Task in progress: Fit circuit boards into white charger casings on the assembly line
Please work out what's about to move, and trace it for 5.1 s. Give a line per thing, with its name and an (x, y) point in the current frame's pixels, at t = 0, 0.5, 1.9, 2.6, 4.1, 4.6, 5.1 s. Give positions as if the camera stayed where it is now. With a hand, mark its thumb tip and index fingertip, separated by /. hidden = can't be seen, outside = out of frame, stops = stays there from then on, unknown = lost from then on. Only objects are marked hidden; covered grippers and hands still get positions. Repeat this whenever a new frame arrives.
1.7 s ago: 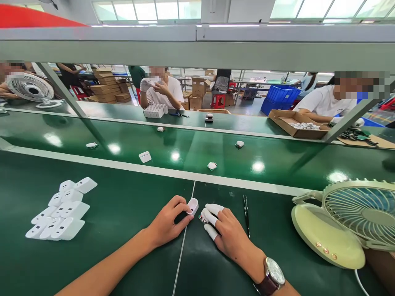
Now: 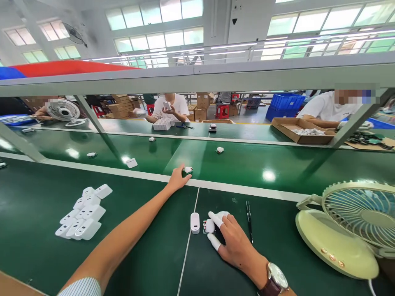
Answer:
white charger casing: (195, 223) (195, 223) (193, 225) (196, 229) (193, 216) (201, 213) (188, 168)
circuit board with white pad: (209, 226) (211, 226) (209, 226) (204, 234) hidden hidden hidden
circuit board with white pad: (188, 170) (211, 199) stops
left hand: (191, 174)/(188, 165) (208, 200)/(207, 188) (198, 242)/(200, 221) (201, 238)/(208, 221) (195, 213)/(191, 219) (193, 205)/(189, 210) (185, 167)/(181, 168)
right hand: (215, 230)/(208, 211) (212, 232)/(210, 222) (215, 232)/(210, 217) (211, 238)/(205, 218) (210, 236)/(210, 212) (210, 238)/(203, 220) (210, 240)/(201, 226)

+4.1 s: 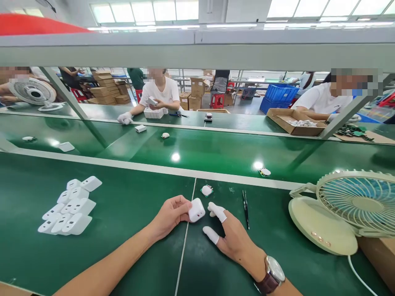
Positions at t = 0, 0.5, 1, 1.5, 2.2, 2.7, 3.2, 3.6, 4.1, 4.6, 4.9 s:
white charger casing: (196, 210) (208, 208) (188, 159) (116, 150) stops
white charger casing: (91, 183) (91, 183) (91, 183) (91, 183) (167, 184) (196, 213) (186, 214) (189, 214) (190, 215) (193, 218) (195, 220)
circuit board with white pad: (265, 172) (265, 172) (265, 172) (265, 172) (265, 172) (265, 172) (184, 172) (192, 218) (207, 217) (195, 220) (199, 219)
left hand: (194, 205)/(189, 210) (192, 196)/(187, 201) (181, 157)/(177, 158) (146, 173)/(142, 175) (166, 188)/(170, 178) (192, 219)/(201, 209) (186, 216)/(192, 208) (194, 221)/(197, 206) (195, 225)/(197, 207) (198, 226)/(199, 200) (198, 226)/(201, 202)
right hand: (209, 226)/(209, 203) (209, 227)/(202, 211) (209, 229)/(200, 216) (214, 226)/(200, 218) (207, 201)/(204, 189) (220, 184)/(218, 174) (203, 178)/(196, 170) (209, 226)/(203, 205) (213, 221)/(207, 209) (210, 225)/(207, 207) (211, 225)/(207, 205)

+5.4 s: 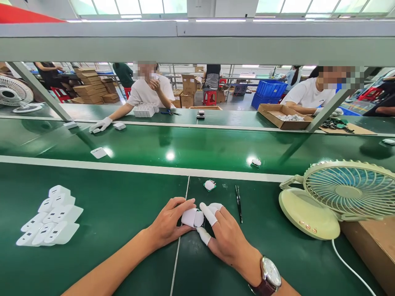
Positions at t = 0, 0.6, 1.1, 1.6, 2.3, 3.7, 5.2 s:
white charger casing: (189, 217) (190, 217) (191, 216) (190, 216) (190, 217) (197, 220) (199, 220)
black tweezers: (238, 203) (238, 203) (238, 203) (238, 203) (238, 203) (238, 203) (220, 203)
left hand: (194, 223)/(195, 199) (192, 221)/(195, 199) (193, 223)/(195, 199) (190, 220)/(191, 198) (191, 220)/(193, 200) (193, 227)/(195, 214) (195, 226)/(200, 218)
right hand: (204, 223)/(200, 202) (207, 224)/(202, 204) (205, 223)/(202, 204) (204, 224)/(200, 209) (202, 224)/(199, 207) (220, 205)/(218, 194) (228, 207)/(219, 198)

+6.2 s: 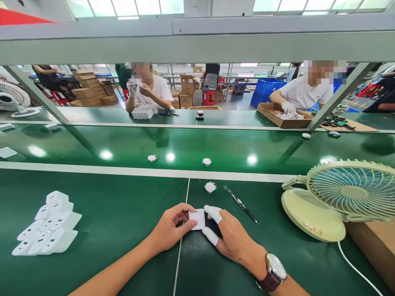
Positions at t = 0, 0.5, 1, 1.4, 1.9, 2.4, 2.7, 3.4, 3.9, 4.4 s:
white charger casing: (197, 220) (191, 206) (170, 159) (154, 159) stops
white charger casing: (59, 241) (59, 241) (59, 241) (59, 241) (59, 241) (71, 236) (111, 225) (192, 202) (191, 210) (194, 221)
circuit board with white pad: (207, 162) (207, 162) (207, 162) (202, 163) (190, 238) (193, 242) (210, 233) (217, 223) (208, 217) (192, 221)
left hand: (195, 219)/(195, 213) (191, 204)/(187, 200) (180, 163)/(179, 156) (192, 167)/(193, 158) (144, 220)/(147, 203) (73, 238)/(75, 228) unknown
right hand: (209, 224)/(202, 206) (210, 226)/(201, 219) (207, 227)/(203, 223) (215, 221)/(207, 215) (209, 229)/(204, 229) (203, 226)/(197, 215) (198, 227)/(199, 217) (201, 228)/(203, 218) (213, 223)/(205, 211) (211, 227)/(205, 210)

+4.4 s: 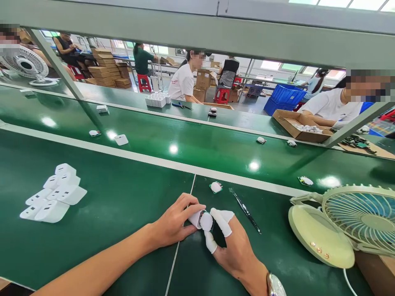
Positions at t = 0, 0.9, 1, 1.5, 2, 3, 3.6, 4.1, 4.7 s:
white charger casing: (197, 218) (199, 221) (200, 221) (204, 217) (203, 217) (206, 218) (206, 218) (204, 215) (202, 213)
black tweezers: (246, 210) (246, 210) (246, 210) (246, 210) (239, 204) (216, 220) (237, 205) (240, 218) (240, 218)
left hand: (196, 218)/(206, 208) (200, 227)/(209, 213) (200, 230)/(209, 213) (200, 227)/(203, 228) (198, 221)/(201, 212) (202, 226)/(205, 211) (200, 223)/(205, 214) (200, 224)/(208, 219) (200, 225)/(206, 219)
right hand: (214, 227)/(212, 210) (207, 231)/(206, 219) (207, 232)/(204, 220) (212, 228)/(202, 221) (239, 204)/(236, 200) (224, 226)/(216, 226) (241, 208)/(237, 210) (213, 228)/(209, 215) (215, 228)/(205, 216)

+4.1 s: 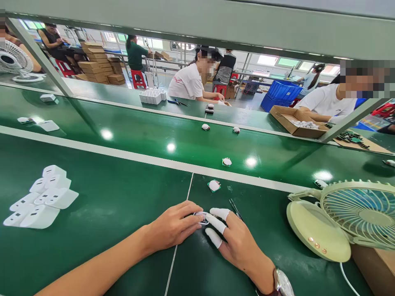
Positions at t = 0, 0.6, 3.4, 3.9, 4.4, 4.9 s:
white charger casing: (202, 217) (199, 213) (113, 143) stops
white charger casing: (54, 172) (54, 172) (49, 172) (44, 150) (194, 208) (191, 215)
black tweezers: (236, 210) (236, 210) (236, 210) (236, 210) (251, 207) hidden
left hand: (198, 224)/(206, 219) (198, 225)/(204, 219) (48, 158)/(56, 162) (42, 142)/(41, 143) (191, 212)/(190, 213) (181, 205)/(186, 210)

